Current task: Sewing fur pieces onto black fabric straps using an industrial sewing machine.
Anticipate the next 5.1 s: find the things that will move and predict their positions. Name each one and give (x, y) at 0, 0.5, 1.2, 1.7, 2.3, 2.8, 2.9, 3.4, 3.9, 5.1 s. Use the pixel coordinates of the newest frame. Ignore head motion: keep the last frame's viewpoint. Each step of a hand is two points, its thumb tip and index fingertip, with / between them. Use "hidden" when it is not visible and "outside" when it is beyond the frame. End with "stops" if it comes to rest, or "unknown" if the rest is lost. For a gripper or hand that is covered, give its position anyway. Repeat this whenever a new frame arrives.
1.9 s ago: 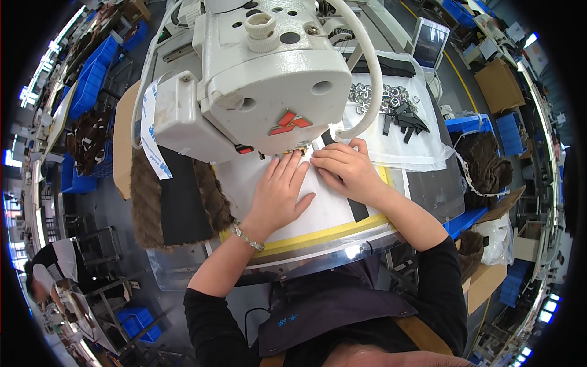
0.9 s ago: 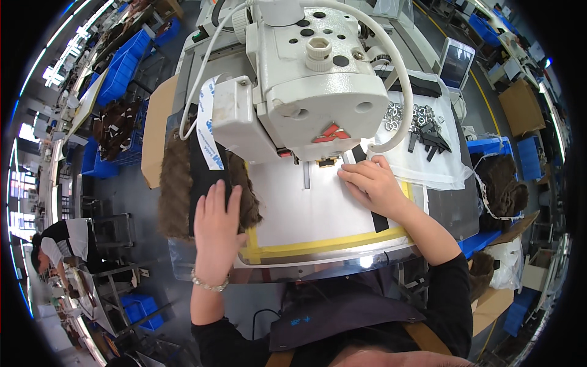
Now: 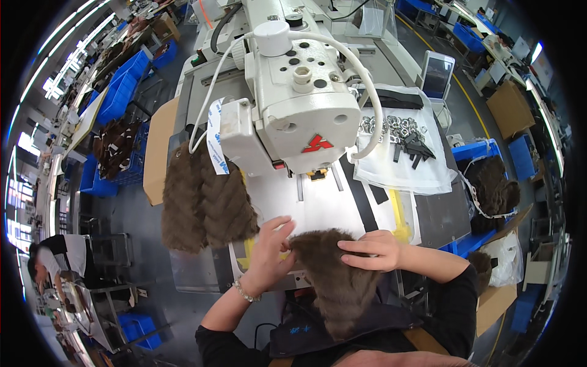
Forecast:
brown fur piece with black backing: (338, 275) (329, 244) (332, 250) (332, 249) (333, 235) stops
left hand: (293, 248)/(293, 232) (306, 250)/(329, 234) (317, 228)/(316, 222) (318, 230)/(315, 228) (313, 203)/(312, 203) (309, 200)/(308, 199) (309, 199)/(308, 198) (309, 199)/(308, 198) (308, 201)/(308, 199) (305, 199)/(302, 200)
right hand: (356, 259)/(345, 257) (354, 264)/(344, 261) (342, 231)/(335, 216) (340, 230)/(339, 223) (337, 204)/(335, 197) (336, 198)/(333, 191) (336, 197)/(334, 191) (335, 198)/(333, 191) (335, 199)/(333, 192) (339, 196)/(337, 191)

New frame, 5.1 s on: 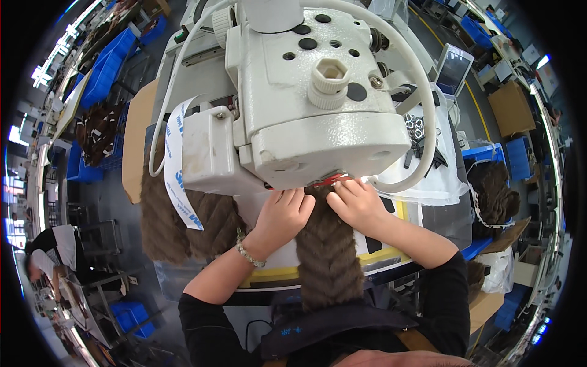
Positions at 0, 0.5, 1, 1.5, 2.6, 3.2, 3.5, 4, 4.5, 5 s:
left hand: (300, 204)/(297, 206) (296, 206)/(295, 205) (294, 206)/(294, 206) (293, 208)/(294, 203) (322, 204)/(333, 187) (316, 222)/(333, 199) (325, 213)/(342, 196) (316, 211)/(331, 197) (302, 217)/(316, 205) (296, 224)/(301, 195)
right hand: (339, 202)/(338, 197) (337, 201)/(341, 203) (332, 204)/(331, 201) (336, 206)/(337, 203) (345, 245)/(333, 235) (346, 243)/(341, 235) (344, 243)/(341, 236) (345, 246)/(341, 237) (351, 239)/(344, 232) (350, 218)/(337, 193)

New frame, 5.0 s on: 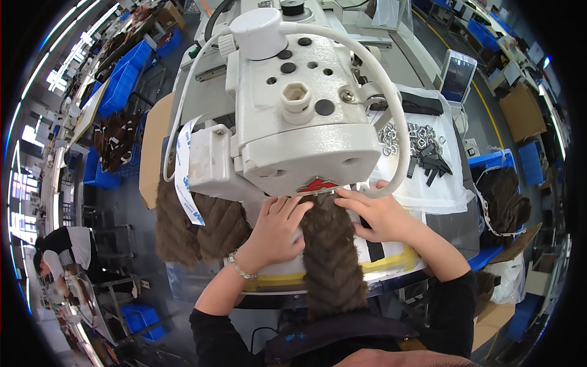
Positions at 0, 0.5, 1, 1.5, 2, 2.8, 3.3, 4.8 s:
left hand: (301, 232)/(306, 204) (313, 239)/(320, 201) (311, 220)/(311, 203) (306, 214)/(307, 206) (305, 214)/(307, 207) (304, 211)/(306, 206) (304, 213)/(306, 207) (320, 257)/(329, 251)
right hand: (355, 227)/(341, 203) (363, 232)/(339, 200) (354, 219)/(343, 198) (353, 215)/(347, 205) (349, 214)/(347, 208) (351, 214)/(347, 207) (350, 213)/(344, 206) (330, 214)/(313, 205)

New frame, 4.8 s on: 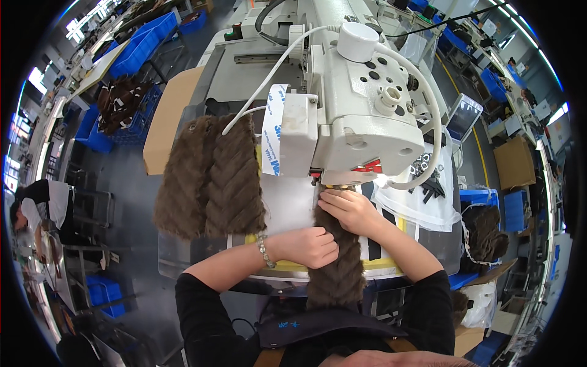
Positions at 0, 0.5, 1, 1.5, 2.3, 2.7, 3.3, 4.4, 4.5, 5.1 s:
brown fur piece with black backing: (341, 248) (342, 247) (333, 239) (334, 246) (329, 247) (335, 247) stops
left hand: (321, 250)/(331, 245) (325, 250)/(331, 246) (343, 276)/(356, 255) (322, 219)/(338, 206) (319, 216)/(339, 209) (306, 249)/(334, 223) (308, 256)/(322, 233) (320, 232)/(323, 226) stops
right hand: (336, 213)/(323, 201) (341, 214)/(331, 202) (350, 201)/(343, 199) (366, 221)/(362, 217) (366, 233)/(354, 225) (364, 237)/(357, 232) (347, 238)/(329, 220) (342, 224)/(323, 204) (344, 224)/(326, 204) (354, 233)/(340, 219)

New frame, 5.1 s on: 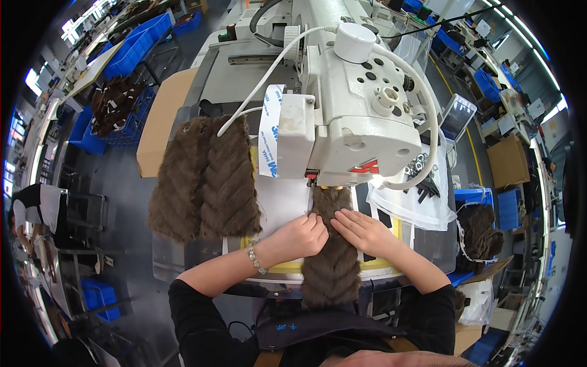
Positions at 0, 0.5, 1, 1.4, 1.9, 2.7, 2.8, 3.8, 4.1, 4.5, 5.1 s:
left hand: (313, 235)/(317, 227) (310, 241)/(313, 228) (321, 249)/(314, 232) (318, 259)/(312, 233) (318, 255)/(312, 233) (315, 218)/(314, 193) (314, 215)/(312, 189) (314, 219)/(314, 203) (314, 219)/(316, 202) (306, 218)/(310, 204) (307, 217)/(311, 204)
right hand: (350, 234)/(336, 220) (351, 238)/(338, 224) (352, 244)/(339, 232) (350, 245)/(336, 233) (349, 246)/(334, 234) (395, 240)/(393, 229) (383, 234)/(383, 225) (346, 214)/(346, 208) (352, 217)/(351, 209) (461, 231)/(464, 231) (431, 203)/(431, 195)

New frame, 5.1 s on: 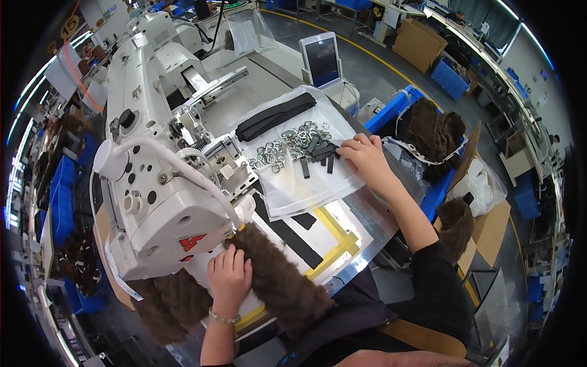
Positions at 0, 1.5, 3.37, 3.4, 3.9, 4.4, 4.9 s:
short black fabric strap: (331, 150) (264, 276) (257, 263) (257, 264) (263, 261) (264, 251) (262, 248)
small metal ring: hidden (326, 127) (258, 262) (258, 263) (256, 259) (256, 250) (253, 244)
left hand: (247, 262)/(240, 251) (265, 272)/(267, 264) (262, 270)/(255, 271) (263, 271)/(256, 272) outside outside outside
right hand: (349, 158)/(343, 152) (331, 128)/(325, 124) (261, 266)/(257, 256) (261, 267)/(257, 258) (262, 265)/(258, 258) (264, 255)/(260, 250) (264, 254)/(259, 249)

